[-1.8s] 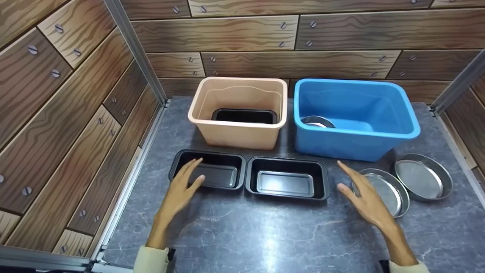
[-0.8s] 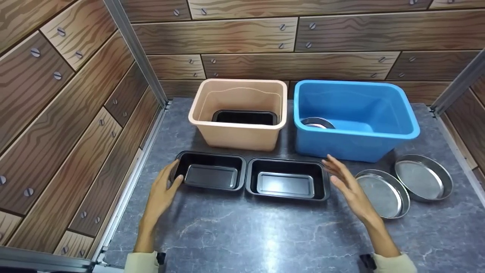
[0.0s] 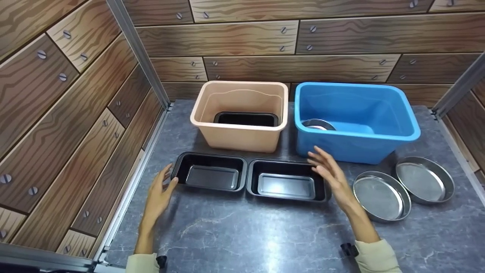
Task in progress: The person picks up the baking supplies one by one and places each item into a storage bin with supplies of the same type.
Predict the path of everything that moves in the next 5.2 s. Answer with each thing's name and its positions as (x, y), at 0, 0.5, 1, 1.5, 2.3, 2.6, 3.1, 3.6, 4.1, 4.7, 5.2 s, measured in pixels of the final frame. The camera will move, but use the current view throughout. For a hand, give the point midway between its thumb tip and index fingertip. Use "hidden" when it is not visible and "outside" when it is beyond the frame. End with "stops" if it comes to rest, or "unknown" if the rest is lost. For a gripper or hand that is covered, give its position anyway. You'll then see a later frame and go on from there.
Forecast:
left hand: (184, 174) (182, 175) (183, 176) (185, 176) (189, 176) (190, 176) stops
right hand: (321, 160) (318, 157) (309, 152) (297, 147) (288, 132) (286, 129) (285, 128) (284, 124) stops

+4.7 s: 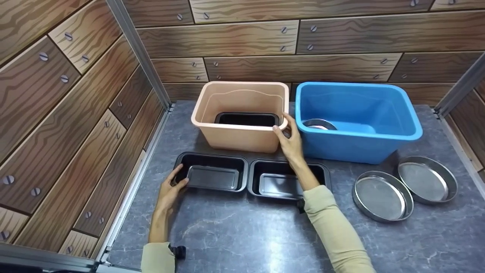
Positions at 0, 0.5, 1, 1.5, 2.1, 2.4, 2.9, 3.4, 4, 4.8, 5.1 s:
black rectangular loaf pan: (211, 172) (210, 172) (207, 172) (205, 168) (204, 164) (203, 161) (204, 155) (204, 148) (204, 133) (210, 117) (211, 113)
left hand: (194, 174) (193, 174) (191, 175) (188, 173) (185, 169) (185, 166) (184, 160) (184, 154) (183, 143) (189, 130) (191, 125)

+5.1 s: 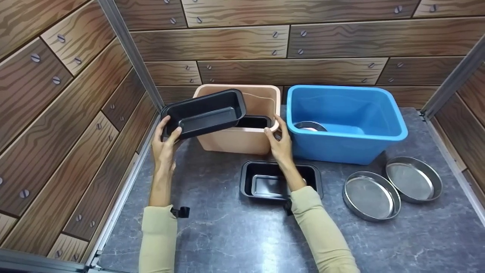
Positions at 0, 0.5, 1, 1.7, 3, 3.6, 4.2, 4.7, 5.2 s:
black rectangular loaf pan: (204, 114) (211, 109) (217, 108) (218, 106) (224, 111) (227, 113) (228, 113) (232, 114) (234, 118)
left hand: (184, 127) (193, 122) (200, 118) (205, 116) (219, 115) (228, 117) (228, 117) (230, 122) (225, 122)

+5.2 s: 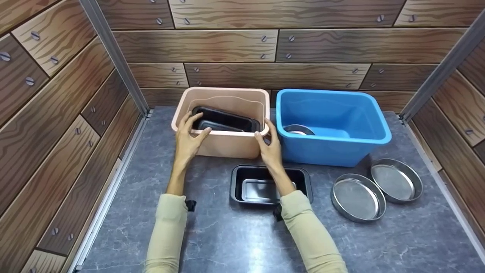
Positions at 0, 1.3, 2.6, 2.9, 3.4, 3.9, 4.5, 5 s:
left hand: (215, 126) (208, 140) (218, 156) (220, 161) (227, 167) (234, 171) (241, 176) (246, 177)

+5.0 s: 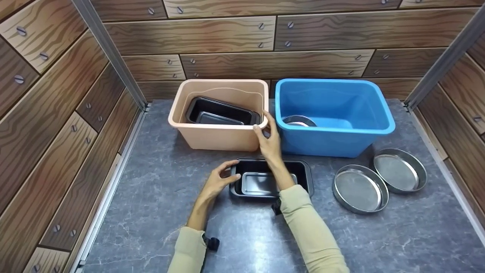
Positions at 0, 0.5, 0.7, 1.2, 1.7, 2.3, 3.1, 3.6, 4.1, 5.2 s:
black rectangular loaf pan: (271, 179) (270, 179) (270, 178) (271, 178) (271, 177) (268, 176) (252, 174) (242, 171) (234, 169) (221, 165)
left hand: (246, 171) (248, 173) (248, 172) (248, 171) (248, 171) (243, 169) (230, 168) (221, 165) (213, 164) (195, 160)

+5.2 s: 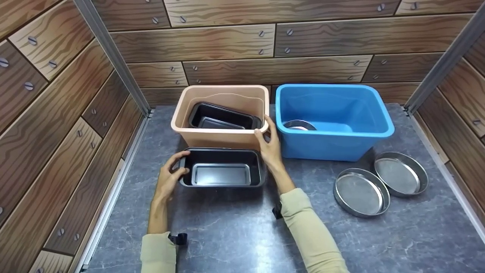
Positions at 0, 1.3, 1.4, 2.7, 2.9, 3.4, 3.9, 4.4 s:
black rectangular loaf pan: (222, 168) (207, 148) (205, 144) (194, 116) (193, 114) (197, 111) (202, 108) (207, 109)
left hand: (197, 164) (178, 152) (176, 151) (168, 126) (168, 123) (174, 117) (182, 113) (189, 110)

